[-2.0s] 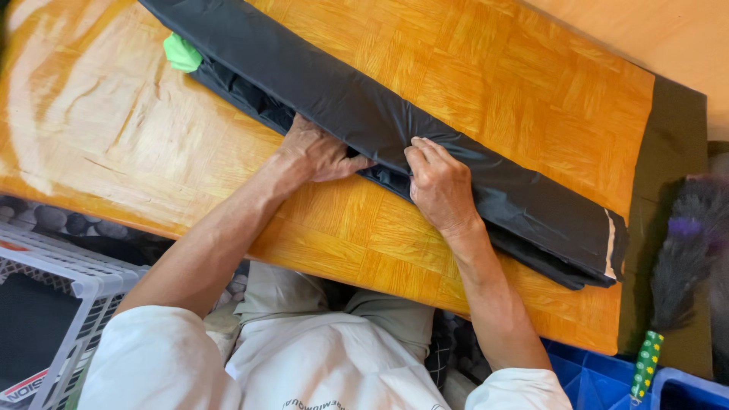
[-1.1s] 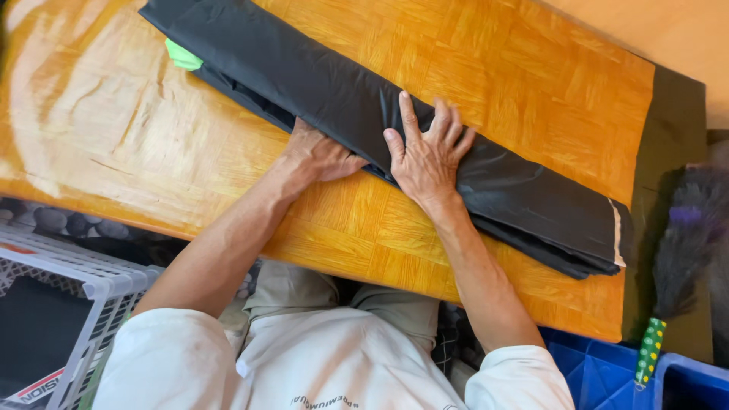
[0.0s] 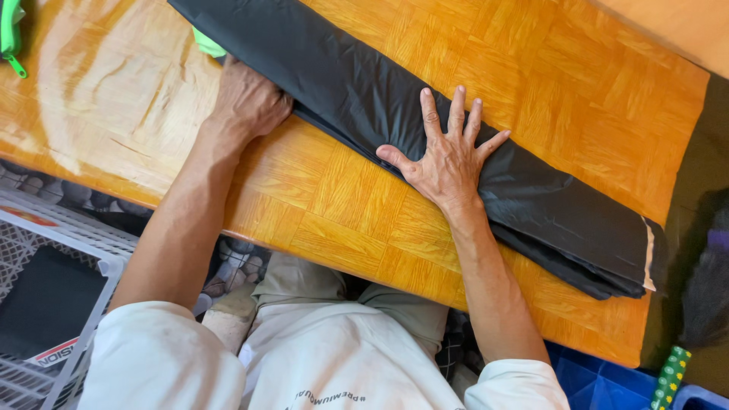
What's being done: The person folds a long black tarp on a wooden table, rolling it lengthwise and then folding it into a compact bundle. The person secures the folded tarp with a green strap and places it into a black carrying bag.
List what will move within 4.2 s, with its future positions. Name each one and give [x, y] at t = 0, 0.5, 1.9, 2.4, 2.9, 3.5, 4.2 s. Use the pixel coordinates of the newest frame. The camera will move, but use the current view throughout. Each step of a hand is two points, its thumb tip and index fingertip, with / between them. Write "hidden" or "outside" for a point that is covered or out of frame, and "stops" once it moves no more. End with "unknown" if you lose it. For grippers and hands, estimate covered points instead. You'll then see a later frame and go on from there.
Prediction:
long folded black tarp: [404, 123] [409, 129] [379, 113] [365, 109] [360, 110] [352, 109] [372, 117]
left hand: [284, 66]/[271, 50] [421, 137]/[435, 88] [472, 197]/[491, 138] [464, 201]/[486, 137] stops
right hand: [380, 151]/[424, 90] [387, 153]/[429, 92] [500, 179]/[552, 154] [588, 182]/[634, 200] [560, 155]/[560, 167] [576, 165]/[598, 200] [569, 188]/[614, 183]

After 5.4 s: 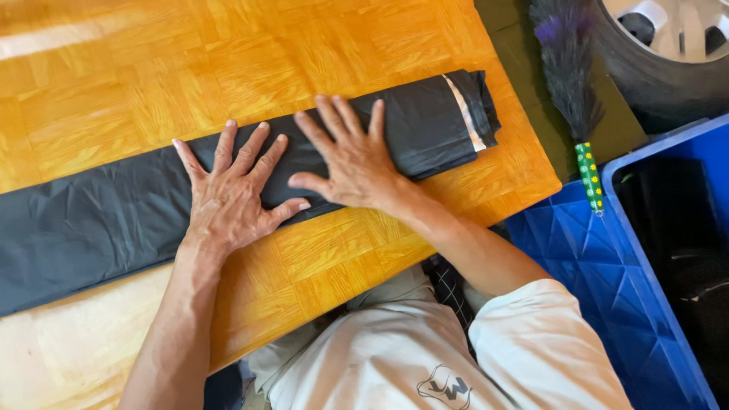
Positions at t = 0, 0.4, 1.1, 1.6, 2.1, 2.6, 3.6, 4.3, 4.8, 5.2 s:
long folded black tarp: [169, 202] [203, 200] [205, 203] [188, 205] [236, 194] [245, 195] [257, 194] [251, 197] [248, 198] [237, 201]
left hand: [306, 203]/[284, 138] [286, 188]/[254, 139] [229, 197]/[184, 155] [227, 198]/[185, 153] [273, 193]/[224, 152] [239, 198]/[209, 157] [157, 209]/[112, 175] [106, 223]/[45, 191] [105, 223]/[6, 200] [107, 227]/outside
right hand: [293, 181]/[297, 111] [366, 137]/[387, 85] [303, 123]/[304, 94] [357, 132]/[379, 82] [415, 113]/[440, 76] [242, 193]/[221, 153] [166, 257]/[124, 190] [169, 277]/[122, 193] [168, 277]/[123, 193] [174, 282]/[120, 195]

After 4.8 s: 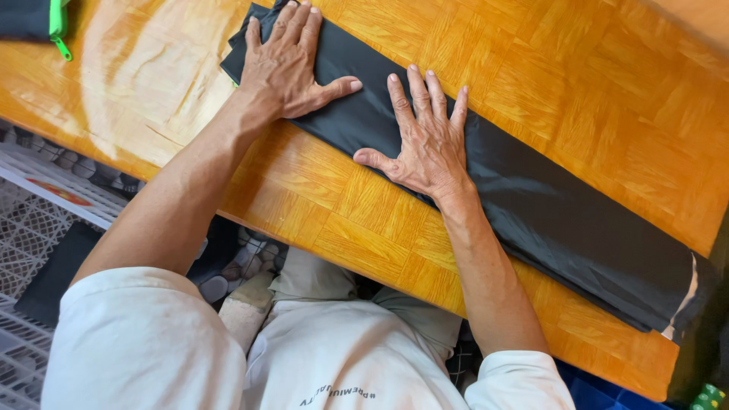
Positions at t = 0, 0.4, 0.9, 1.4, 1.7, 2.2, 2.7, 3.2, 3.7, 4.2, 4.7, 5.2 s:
long folded black tarp: [453, 162] [448, 156] [443, 158] [446, 154] [446, 160] [446, 153] [447, 156] [450, 156] [432, 146] [422, 133] [430, 136] [443, 146]
left hand: [360, 82]/[318, 7] [359, 86]/outside [353, 105]/[339, 22] [305, 9]/[291, 33] [401, 122]/[397, 59] [312, 55]/[293, 5] [391, 146]/[391, 54] [386, 151]/[382, 44] [325, 101]/[297, 8] [454, 158]/[460, 70] [466, 191]/[487, 108] [508, 200]/[491, 113]
right hand: [354, 156]/[392, 76] [353, 163]/[390, 75] [350, 164]/[388, 79] [351, 161]/[390, 76] [351, 164]/[388, 76] [351, 163]/[389, 77] [353, 162]/[392, 77] [424, 196]/[486, 117] [411, 192]/[472, 111] [407, 194]/[477, 109] [476, 224]/[541, 149] [550, 252]/[628, 194]

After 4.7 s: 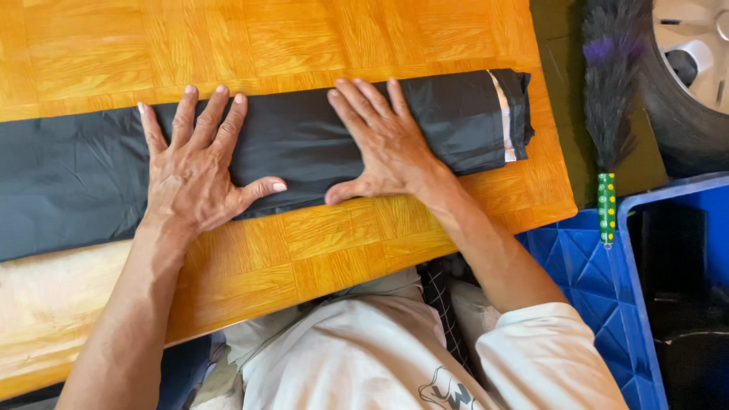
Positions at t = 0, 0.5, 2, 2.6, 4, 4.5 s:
long folded black tarp: [211, 163] [227, 164] [230, 159] [217, 161] [199, 168] [203, 166]
left hand: [284, 188]/[242, 98] [323, 169]/[256, 95] [433, 176]/[424, 97] [414, 171]/[425, 94] [335, 181]/[294, 101] [340, 183]/[292, 99]
right hand: [326, 203]/[332, 92] [406, 177]/[434, 77] [428, 144]/[439, 76] [382, 118]/[388, 61] [307, 141]/[316, 85] [423, 100]/[456, 64]

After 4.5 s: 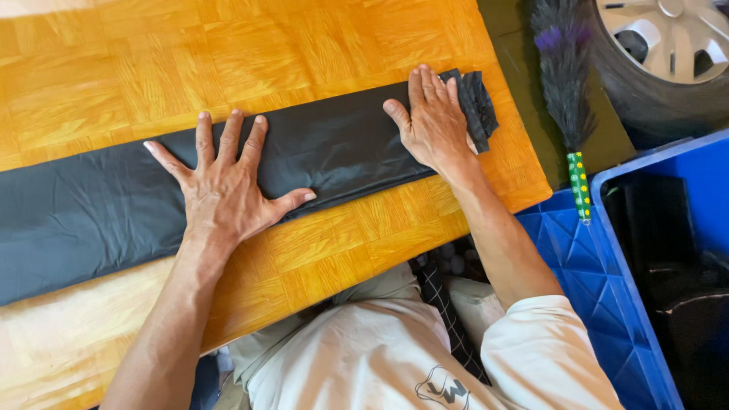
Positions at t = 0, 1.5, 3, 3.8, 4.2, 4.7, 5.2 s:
left hand: [314, 192]/[261, 119] [301, 187]/[257, 119] [209, 189]/[171, 139] [161, 192]/[103, 150] [166, 202]/[93, 148] [139, 217]/[64, 162] [107, 221]/[32, 173]
right hand: [386, 106]/[415, 70] [263, 156]/[255, 111] [216, 178]/[212, 120] [187, 240]/[170, 144] [188, 241]/[170, 145] [192, 253]/[165, 147] [189, 253]/[165, 148]

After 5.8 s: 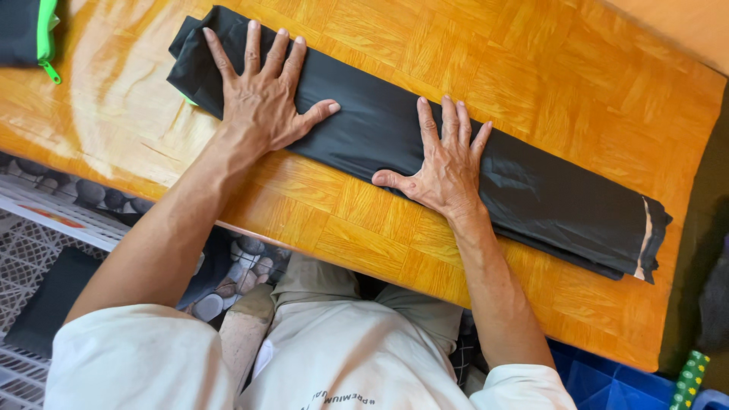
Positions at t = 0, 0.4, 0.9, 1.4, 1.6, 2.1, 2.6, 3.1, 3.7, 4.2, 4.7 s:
long folded black tarp: [410, 146] [413, 147] [410, 144] [409, 143] [406, 140] [414, 144] [407, 139] [408, 144] [414, 149] [419, 144] [427, 149]
left hand: [339, 105]/[303, 35] [315, 84]/[280, 30] [308, 95]/[248, 8] [298, 66]/[203, 6] [320, 65]/outside [444, 170]/[445, 102] [449, 190]/[450, 116] [538, 219]/[567, 161] [547, 231]/[574, 194] [539, 235]/[563, 198] [534, 235]/[571, 200]
right hand: [373, 180]/[422, 100] [373, 181]/[422, 100] [373, 181]/[422, 99] [371, 184]/[422, 100] [369, 183]/[423, 98] [386, 185]/[443, 101] [489, 217]/[550, 153] [498, 219]/[560, 156] [571, 197]/[597, 173] [592, 204]/[647, 179] [648, 304]/[628, 285]

